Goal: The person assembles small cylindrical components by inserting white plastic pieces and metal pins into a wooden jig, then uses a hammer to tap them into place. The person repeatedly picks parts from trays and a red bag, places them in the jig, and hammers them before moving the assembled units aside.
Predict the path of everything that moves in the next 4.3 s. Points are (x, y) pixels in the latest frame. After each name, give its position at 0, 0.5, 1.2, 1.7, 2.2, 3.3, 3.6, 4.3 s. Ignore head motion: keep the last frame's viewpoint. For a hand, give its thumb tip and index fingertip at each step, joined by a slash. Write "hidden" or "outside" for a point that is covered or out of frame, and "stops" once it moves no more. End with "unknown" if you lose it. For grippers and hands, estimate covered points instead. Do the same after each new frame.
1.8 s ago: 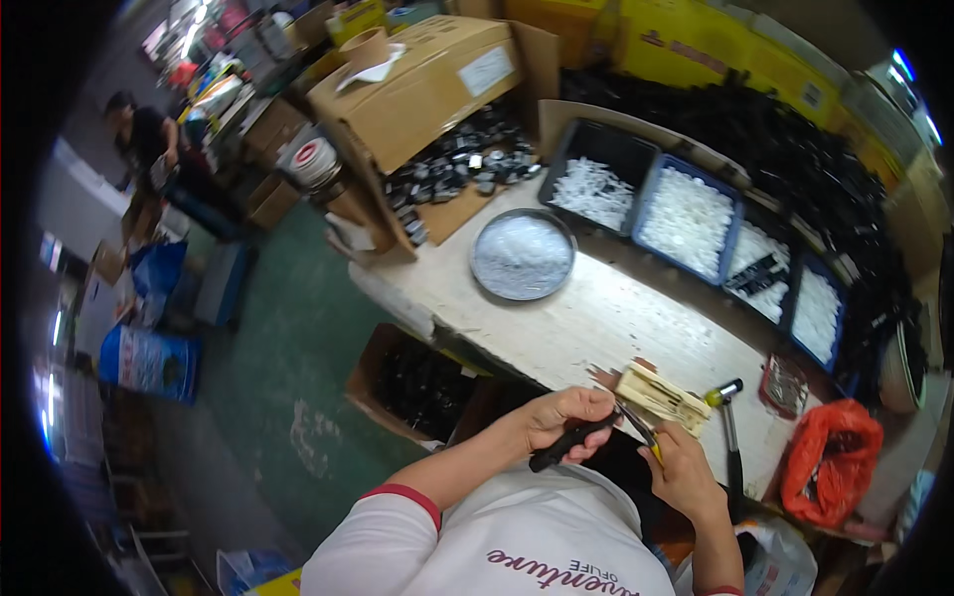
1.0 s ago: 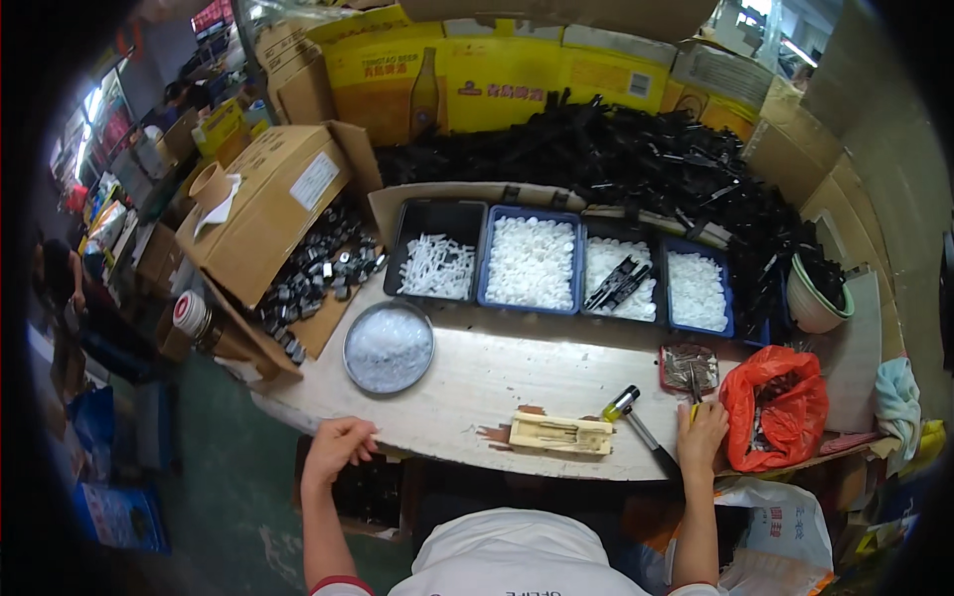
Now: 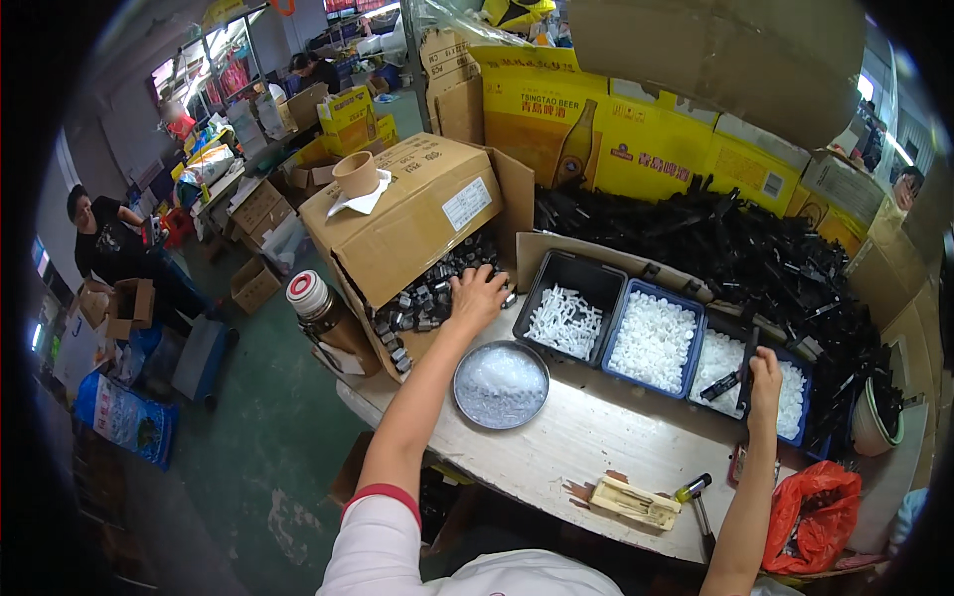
black plastic housing base: (751, 355) (695, 460) (667, 506) (653, 500) (654, 501) (629, 497) stops
bunch of small gray caps: (474, 288) (450, 325) (433, 386) (433, 398) stops
small gray cap: hidden hidden hidden hidden (436, 402) (523, 467) (539, 468) (611, 491)
left hand: (506, 294)/(504, 282) (474, 343)/(477, 326) (445, 408)/(443, 388) (422, 387)/(415, 368) (452, 413)/(446, 400) (532, 471)/(515, 461) (531, 475)/(536, 461) (607, 489)/(607, 480)
right hand: (754, 359)/(750, 352) (703, 474)/(702, 462) (617, 519)/(621, 492) (602, 517)/(609, 486) (601, 516)/(609, 486) (604, 514)/(611, 489) (633, 505)/(634, 494) (636, 504)/(636, 496)

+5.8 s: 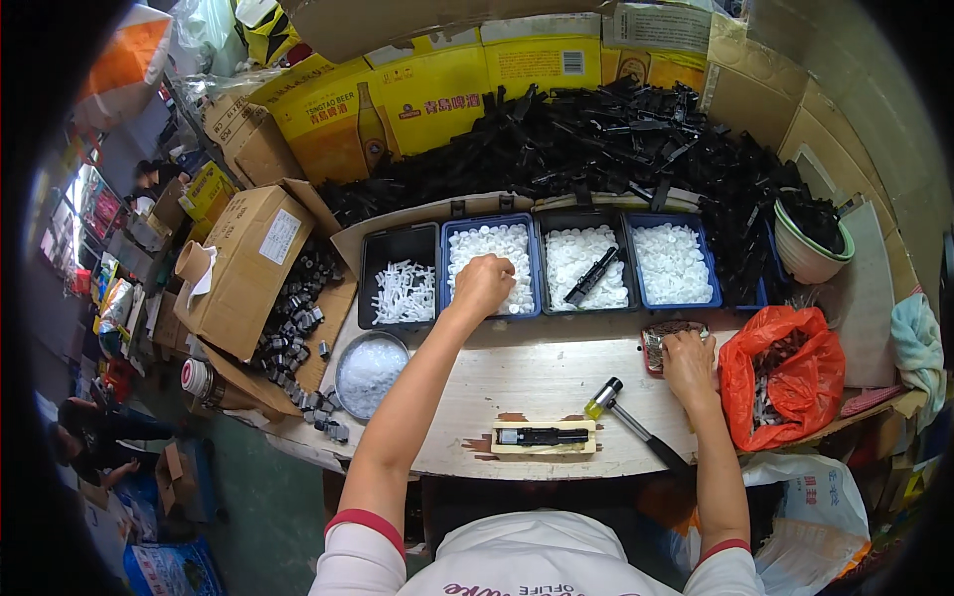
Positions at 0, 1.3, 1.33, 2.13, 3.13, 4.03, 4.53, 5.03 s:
small white plastic wheel: (507, 273) (490, 288) (493, 296) (534, 410) hidden (525, 438) (525, 438) hidden
small white plastic wheel: hidden hidden hidden hidden hidden hidden (546, 308) (536, 416)
left hand: (509, 282)/(509, 274) (489, 290)/(490, 285) (491, 300)/(492, 295) (523, 410)/(529, 401) (517, 434)/(518, 414) (565, 314)/(566, 315) (546, 297)/(552, 300) (527, 417)/(537, 412)
right hand: (666, 350)/(668, 346) (674, 347)/(671, 341) (667, 352)/(665, 346) (546, 413)/(543, 405) (539, 428)/(541, 427) (663, 352)/(664, 345) (670, 349)/(669, 344) (569, 413)/(553, 409)

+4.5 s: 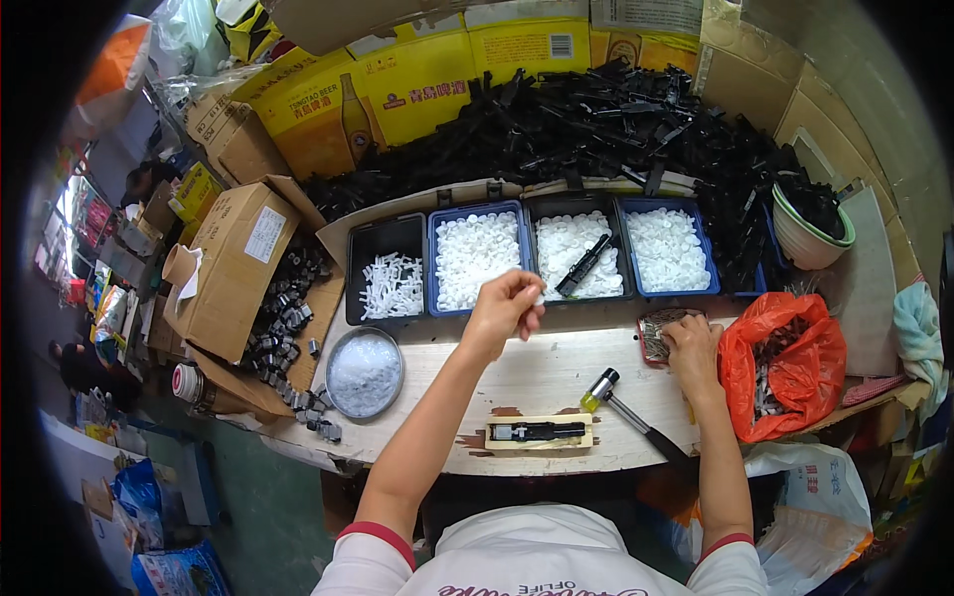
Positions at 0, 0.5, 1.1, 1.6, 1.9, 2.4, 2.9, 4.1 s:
small white plastic wheel: (538, 298) (530, 411) (525, 428) (530, 429) (529, 418) (527, 430) hidden hidden
left hand: (538, 286)/(544, 290) (522, 412)/(532, 406) (518, 423)/(526, 424) (523, 426)/(530, 426) (518, 417)/(524, 413) (532, 446)/(528, 421) (530, 440)/(530, 425) (648, 296)/(645, 300)
right hand: (668, 337)/(666, 332) (565, 407)/(548, 404) (555, 424)/(530, 420) (554, 431)/(535, 424) (544, 427)/(538, 417) (545, 438)/(542, 432) (555, 441)/(543, 433) (673, 345)/(671, 342)

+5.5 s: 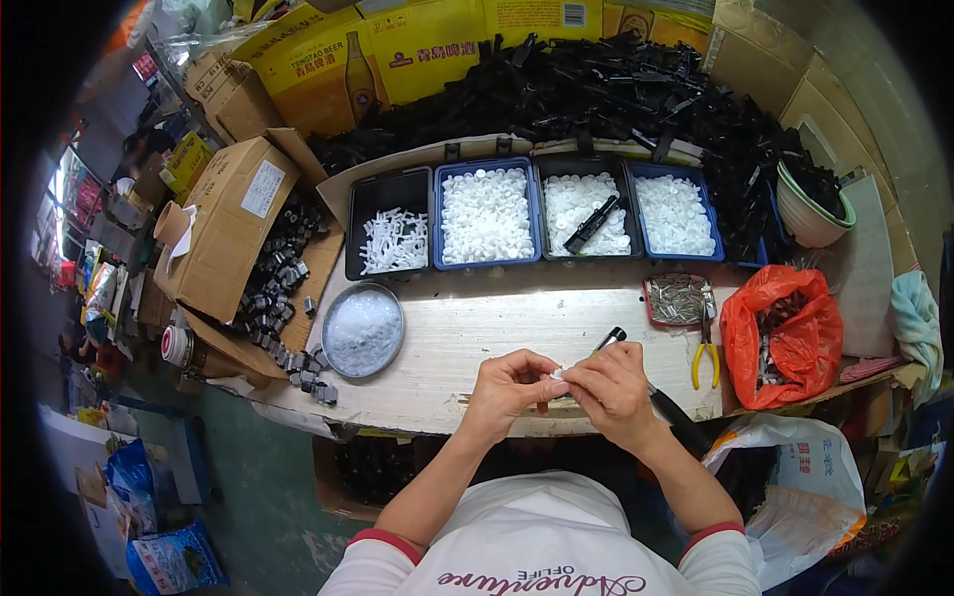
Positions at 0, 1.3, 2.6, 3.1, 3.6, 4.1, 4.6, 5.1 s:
thin white plastic stick: hidden hidden (400, 204) (363, 336) (380, 338) (400, 341) (502, 369) (520, 381)
small metal strip: hidden hidden hidden hidden (733, 329) (604, 350) (522, 370) (528, 385)
left hand: (560, 385)/(556, 374) (543, 401)/(540, 385) (404, 207)/(404, 205) (368, 340)/(366, 334) (388, 338)/(386, 334) (392, 338)/(394, 334) (492, 361)/(495, 353) (514, 366)/(520, 365)
right hand: (572, 385)/(571, 376) (634, 356)/(631, 351) (764, 347)/(766, 341) (810, 312)/(818, 291) (725, 335)/(739, 289) (616, 359)/(611, 340) (550, 383)/(538, 371) (559, 398)/(544, 383)

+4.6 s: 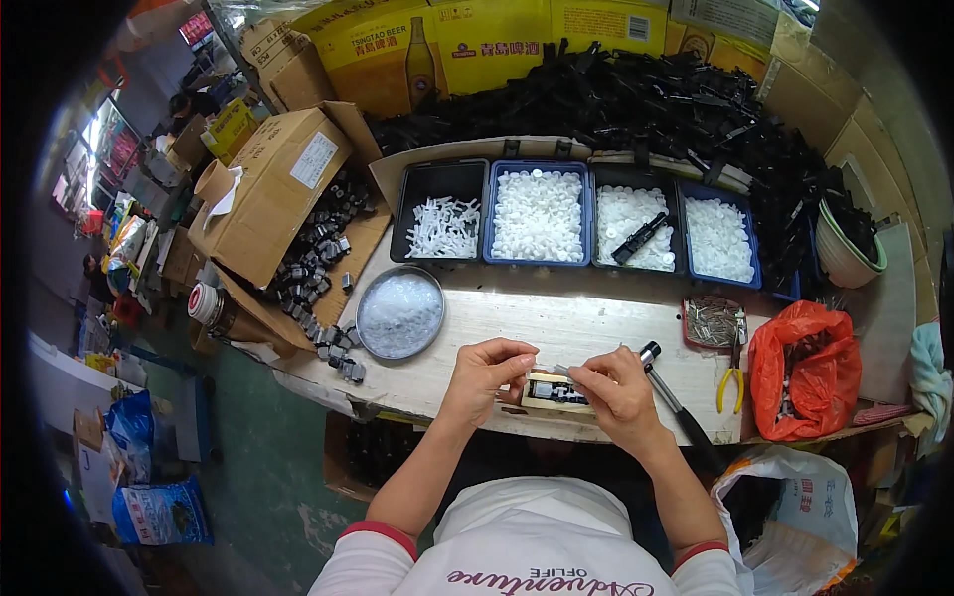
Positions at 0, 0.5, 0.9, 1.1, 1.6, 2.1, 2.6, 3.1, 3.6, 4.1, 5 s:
black plastic housing cover: hidden hidden hidden hidden hidden hidden hidden (670, 113) (619, 333) (590, 394) (581, 394)
thin white plastic stick: (538, 368) (554, 382) (588, 393) (587, 394) (589, 395) hidden hidden hidden hidden hidden hidden
small metal strip: (563, 371) (566, 387) (609, 398) (607, 397) (602, 396) (597, 393) (606, 398) (606, 398) (606, 398) hidden hidden
left hand: (529, 359)/(533, 352) (550, 367)/(555, 366) (566, 400)/(569, 375) (572, 402)/(575, 377) (571, 404)/(577, 393) (564, 406)/(574, 400) (563, 411)/(573, 405) (566, 414)/(575, 406) (589, 382)/(579, 337) (557, 405)/(574, 379) (535, 409)/(580, 396)
right hand: (583, 388)/(574, 374) (589, 404)/(578, 387) (627, 408)/(626, 390) (622, 408)/(620, 391) (619, 407)/(613, 393) (619, 417)/(608, 407) (688, 179)/(680, 173) (671, 129)/(668, 127) (613, 344)/(618, 325) (662, 368)/(656, 369) (657, 393)/(662, 380)

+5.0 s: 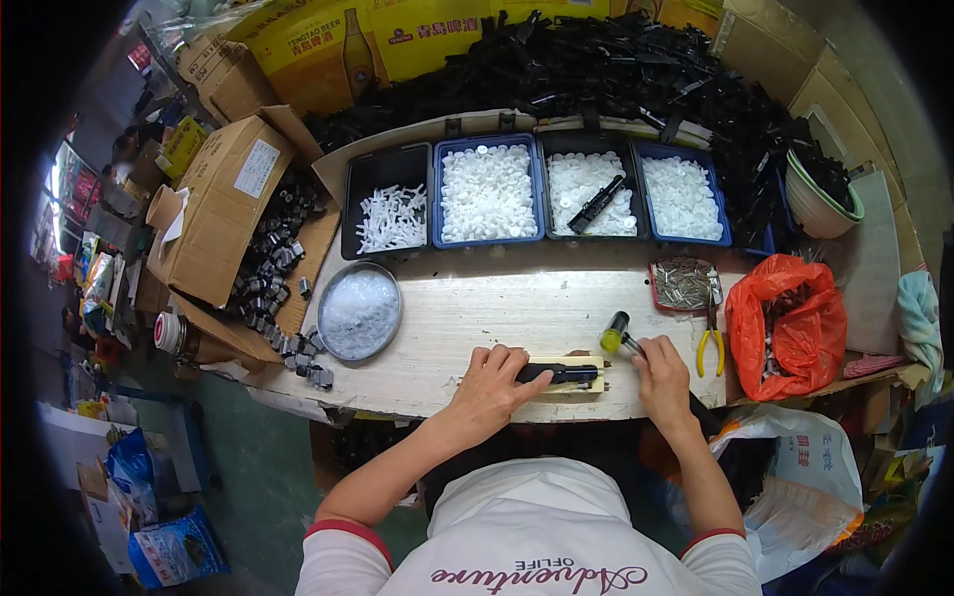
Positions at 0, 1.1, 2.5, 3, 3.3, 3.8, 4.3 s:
yellow-handled pliers: (711, 335) (711, 335) (711, 335) (709, 332) (713, 339) (565, 387) (537, 414)
yellow-faced hammer with black grip: (647, 362) (633, 389) (653, 375) (653, 359) stops
black plastic housing cover: (553, 372) (548, 371) (546, 373) (520, 344) (505, 371) (505, 380) (472, 446)
left hand: (508, 393)/(552, 374) (507, 384)/(538, 351) (507, 392)/(508, 343) (510, 332)/(515, 302) (501, 329)/(513, 320) (525, 375)/(527, 359) (482, 406)/(504, 413)
right hand: (633, 363)/(637, 349) (597, 386)/(602, 368) (626, 355)/(630, 336) (698, 346)/(713, 342) (700, 344)/(708, 347) (563, 406)/(577, 398) (550, 432)/(564, 419)

